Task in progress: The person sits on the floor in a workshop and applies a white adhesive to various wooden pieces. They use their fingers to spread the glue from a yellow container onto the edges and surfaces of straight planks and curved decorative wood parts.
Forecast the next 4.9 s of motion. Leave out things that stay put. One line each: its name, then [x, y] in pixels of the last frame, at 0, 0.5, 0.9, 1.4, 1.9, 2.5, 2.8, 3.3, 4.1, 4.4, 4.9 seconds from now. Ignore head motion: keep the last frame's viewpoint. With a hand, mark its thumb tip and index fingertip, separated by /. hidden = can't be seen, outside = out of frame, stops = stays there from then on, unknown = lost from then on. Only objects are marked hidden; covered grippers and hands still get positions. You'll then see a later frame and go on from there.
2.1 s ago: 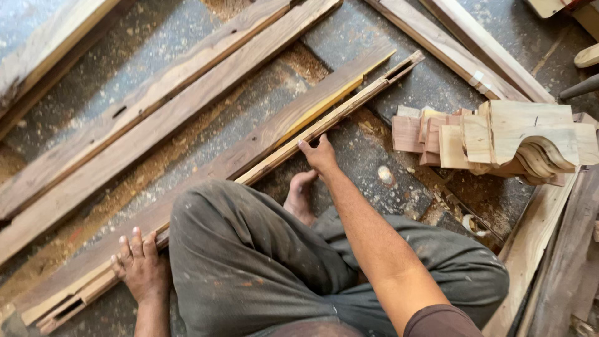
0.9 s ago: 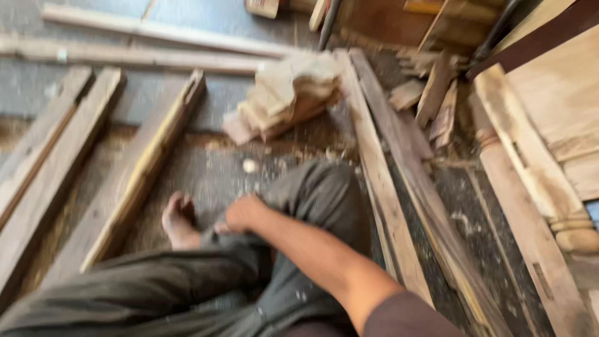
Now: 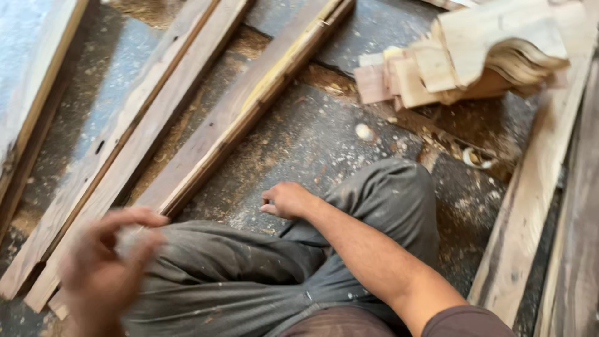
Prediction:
brown slotted wooden rail: [201, 176] [201, 176] [212, 180] [227, 185] [209, 182] [213, 178] [212, 187] [206, 165] [345, 43] stops
slotted rail with yellow edge: [185, 164] [208, 157] [212, 165] [214, 154] [200, 150] [205, 168] [204, 179] [200, 157] [306, 26] stops
long pale plank with small holes: [529, 187] [529, 187] [529, 187] [529, 187] [529, 187] [529, 187] [529, 187] [529, 187] [529, 187] [529, 187] [512, 176]
left hand: [161, 236]/[143, 215] [156, 205]/[140, 192] [194, 213]/[179, 179] [184, 219]/[180, 187] [194, 225]/[167, 185] [187, 237]/[168, 212] [182, 233]/[171, 218] [186, 245]/[151, 232] [187, 154]/[173, 127] [332, 126]/[334, 99] [477, 188]/[479, 175]
right hand: [262, 208]/[265, 201] [267, 140]/[245, 126] [274, 137]/[264, 137] [274, 155]/[256, 154] [239, 150]/[219, 157] [267, 111]/[255, 104] [263, 112]/[254, 107] [247, 159]/[211, 139] [335, 125]/[328, 102] [456, 140]/[474, 123] [472, 204]/[529, 197]

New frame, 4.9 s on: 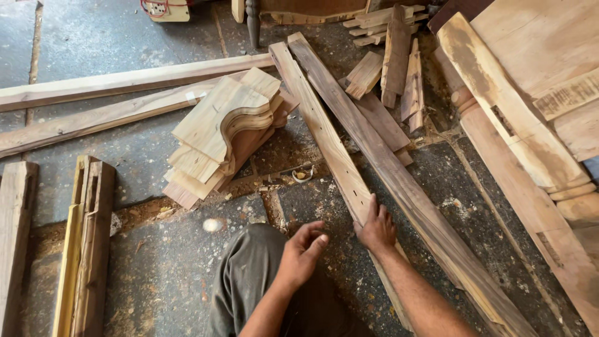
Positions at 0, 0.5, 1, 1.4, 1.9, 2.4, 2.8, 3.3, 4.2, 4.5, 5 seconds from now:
long pale plank with small holes: [354, 192] [355, 199] [366, 215] [366, 218] [389, 207] [395, 184] [365, 156] [374, 205] [364, 181] stops
long dark-grained plank: [404, 187] [404, 187] [404, 187] [404, 187] [404, 187] [404, 187] [404, 187] [404, 187] [404, 195] [390, 184] [411, 170]
left hand: [323, 238]/[321, 223] [325, 245]/[322, 230] [324, 243]/[320, 228] [332, 243]/[327, 229] [344, 239]/[342, 227] [332, 240]/[331, 232] [310, 232]/[312, 223] [325, 244]/[326, 235] [348, 257]/[346, 246] [322, 264]/[321, 246] outside
right hand: [353, 225]/[378, 193] [351, 222]/[378, 197] [373, 220]/[374, 209] [383, 241]/[363, 230] [390, 237]/[403, 205] [390, 204]/[400, 174] [361, 179]/[385, 157] [357, 214]/[388, 191] [399, 224]/[418, 184] [416, 219]/[436, 209] [188, 285]/[140, 259]

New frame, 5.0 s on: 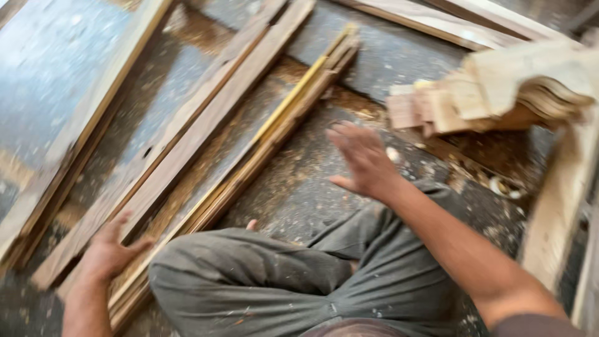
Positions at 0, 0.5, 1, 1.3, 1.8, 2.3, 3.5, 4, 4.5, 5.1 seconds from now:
brown slotted wooden rail: [234, 185] [226, 200] [225, 194] [213, 188] [233, 160] [213, 170] stops
slotted rail with yellow edge: [227, 172] [214, 193] [208, 188] [195, 183] [233, 142] [200, 159] stops
short tenoned boards: outside outside outside outside outside outside outside [496, 226] [450, 222] [387, 280]
left hand: [151, 241]/[127, 210] [161, 278]/[146, 262] [177, 260]/[146, 240] [167, 231]/[136, 210] [259, 203]/[250, 176] [303, 209]/[301, 190] [459, 256]/[467, 237] [436, 216]/[427, 207] [334, 186]/[337, 168] [204, 290]/[190, 266]
right hand: [340, 183]/[338, 138] [265, 150]/[251, 143] [256, 164]/[234, 139] [287, 229]/[301, 222] [262, 287]/[268, 270] [447, 190]/[448, 177] outside [462, 296]/[469, 271] [423, 272]/[461, 248] [438, 322]/[427, 257]

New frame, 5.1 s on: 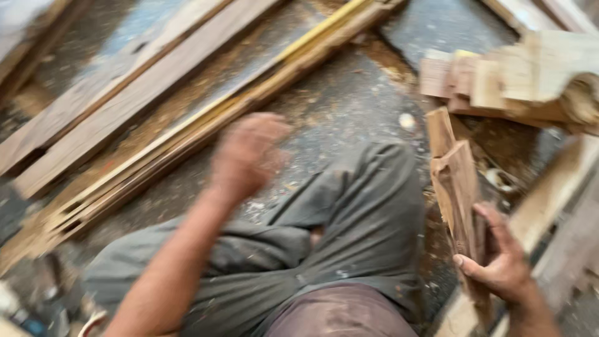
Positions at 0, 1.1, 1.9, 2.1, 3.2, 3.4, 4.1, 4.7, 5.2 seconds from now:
short tenoned boards: [461, 206] [114, 91] [180, 102] hidden hidden hidden hidden hidden hidden
pale curved wooden piece: [557, 64] [557, 64] [557, 64] outside [432, 186] stops
pale curved wooden piece: [525, 84] [525, 84] [525, 84] [525, 84] [497, 180] [488, 187] [477, 183] [505, 192] [516, 205]
reddish curved wooden piece: hidden hidden hidden hidden outside outside outside outside [516, 187]
left hand: [288, 156]/[287, 130] [137, 91]/[151, 94] unknown
right hand: [456, 258]/[475, 210] [164, 119]/[177, 89] [574, 67]/outside outside [496, 207]/[518, 152] [484, 206]/[501, 152] [456, 190]/[475, 182] [579, 153]/[573, 112] [507, 165]/[497, 157]

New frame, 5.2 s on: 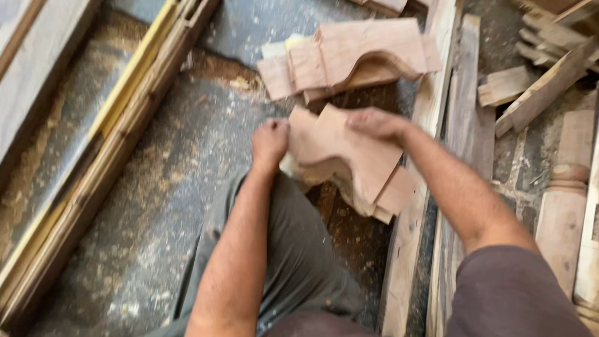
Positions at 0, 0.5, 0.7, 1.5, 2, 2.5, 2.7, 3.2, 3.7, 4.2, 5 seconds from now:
reddish curved wooden piece: [351, 154] [347, 160] [335, 160] hidden hidden hidden hidden hidden hidden hidden hidden
reddish curved wooden piece: [367, 47] [344, 51] [324, 82] [352, 156] [401, 197] hidden hidden hidden hidden hidden hidden
reddish curved wooden piece: hidden hidden [312, 42] [332, 47] [355, 145] [344, 125] [344, 127] [344, 127] [344, 127] [344, 127] hidden
reddish curved wooden piece: hidden hidden hidden [317, 56] [317, 56] [317, 60] [319, 45] [386, 69] [369, 139] [352, 137] hidden
cream curved wooden piece: hidden hidden hidden [275, 43] [275, 43] [275, 43] [275, 43] [275, 43] [275, 43] [315, 48] [219, 59]
left hand: [286, 120]/[284, 119] [284, 134]/[270, 121] [264, 117]/[255, 114] [279, 112]/[263, 97] [260, 110]/[268, 103] [272, 121]/[274, 115] [266, 117]/[268, 111] [269, 106]/[267, 96] [281, 123]/[274, 113] [365, 177]/[343, 175] [213, 231]/[208, 203]
right hand: [345, 126]/[338, 120] [358, 72]/[332, 21] [360, 106]/[343, 57] [364, 81]/[347, 49] [374, 125]/[369, 117] [342, 88]/[312, 54] [361, 80]/[340, 50] [416, 73]/[392, 77] [376, 127]/[388, 128] [343, 89]/[314, 48] outside

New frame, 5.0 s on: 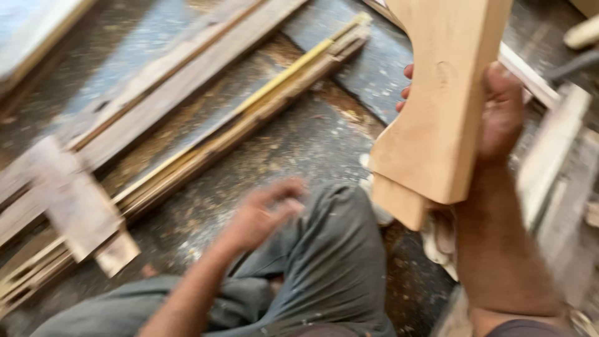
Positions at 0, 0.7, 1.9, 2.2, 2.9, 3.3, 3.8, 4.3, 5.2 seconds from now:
brown slotted wooden rail: [201, 157] [182, 168] [184, 172] stops
slotted rail with yellow edge: [195, 143] [173, 155] [180, 155] stops
short tenoned boards: [75, 201] [75, 201] [62, 176] [44, 199] [55, 219] stops
cream curved wooden piece: [445, 98] [295, 127] [306, 131] stops
yellow glue container: hidden hidden hidden hidden hidden outside [137, 249] [203, 226] [214, 218]
black container lid: hidden hidden hidden hidden hidden hidden [195, 220] [227, 218] [271, 169]
left hand: [296, 213]/[299, 191] [89, 267]/[50, 235] [111, 184]/[55, 175] [86, 195]/[34, 204] outside outside [148, 214]/[165, 226] [209, 199]/[210, 211] [185, 198]/[199, 209]
right hand: [488, 73]/[437, 52] [296, 100]/[332, 85] [191, 178]/[161, 146] [90, 277]/[53, 248] [118, 305]/[102, 288] [156, 296]/[136, 274] [191, 279]/[185, 208] [221, 248]/[214, 189] [284, 150]/[279, 154]

